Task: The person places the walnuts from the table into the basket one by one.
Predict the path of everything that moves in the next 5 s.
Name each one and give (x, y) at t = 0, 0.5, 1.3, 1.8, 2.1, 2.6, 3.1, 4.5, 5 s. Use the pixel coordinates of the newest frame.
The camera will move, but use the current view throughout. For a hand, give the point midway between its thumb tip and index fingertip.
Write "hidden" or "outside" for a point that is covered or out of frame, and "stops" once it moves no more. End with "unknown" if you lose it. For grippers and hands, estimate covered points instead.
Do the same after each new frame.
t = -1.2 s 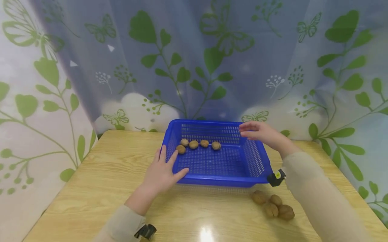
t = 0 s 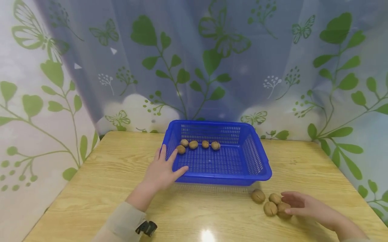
large dark brown walnut: (284, 210) (285, 209) (284, 207) (287, 197) (286, 189) (277, 166) (260, 151) (227, 126) (224, 152)
right hand: (280, 197) (278, 206) (280, 203) (283, 194) (283, 185) (275, 166) (259, 155) (228, 134) (229, 133)

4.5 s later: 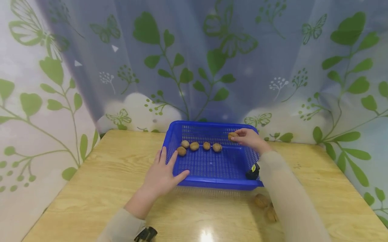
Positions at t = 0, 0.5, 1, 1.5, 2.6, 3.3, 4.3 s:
large dark brown walnut: (233, 136) (229, 165) stops
small pale walnut: (277, 204) (277, 204) (277, 204) (277, 204) (277, 204) (284, 192) (249, 136)
right hand: (230, 136) (232, 135) (236, 124) (262, 141) (272, 199) (279, 186) (246, 133)

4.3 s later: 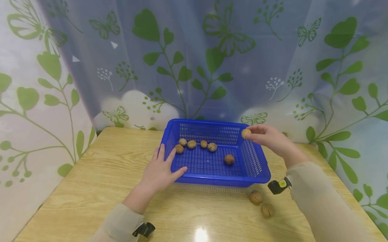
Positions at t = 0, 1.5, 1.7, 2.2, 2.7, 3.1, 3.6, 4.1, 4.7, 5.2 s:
small pale walnut: (246, 134) (217, 143) stops
light tan walnut: (267, 210) (267, 210) (267, 210) (267, 210) (267, 210) (267, 210) (267, 210) (273, 205) (287, 183) (278, 170)
right hand: (243, 131) (229, 131) (230, 126) (249, 122) (267, 151) (268, 184) (263, 204) (269, 198) (282, 178) (275, 164)

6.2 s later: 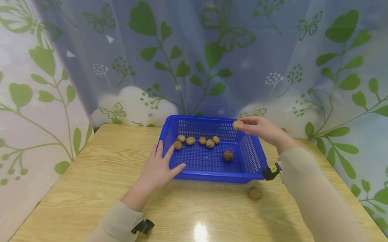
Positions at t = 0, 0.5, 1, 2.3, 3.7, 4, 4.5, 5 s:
light tan walnut: (238, 125) (234, 125) (232, 129) (207, 154) stops
medium brown walnut: (255, 193) (255, 193) (255, 193) (255, 193) (266, 196) (279, 188) (260, 150) (237, 126)
right hand: (236, 124) (232, 125) (230, 128) (266, 141) (260, 190) (274, 182) (255, 147) (234, 124)

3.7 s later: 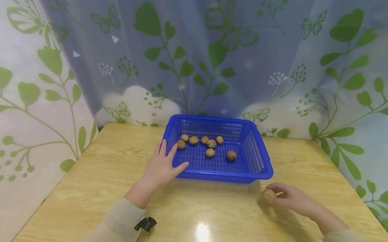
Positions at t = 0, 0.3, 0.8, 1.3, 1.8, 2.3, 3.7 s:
medium brown walnut: (269, 196) (282, 188) (263, 149) (240, 125) (230, 128) (230, 136) (218, 149)
right hand: (263, 189) (277, 181) (258, 146) (237, 124) (228, 128) (228, 135) (237, 126)

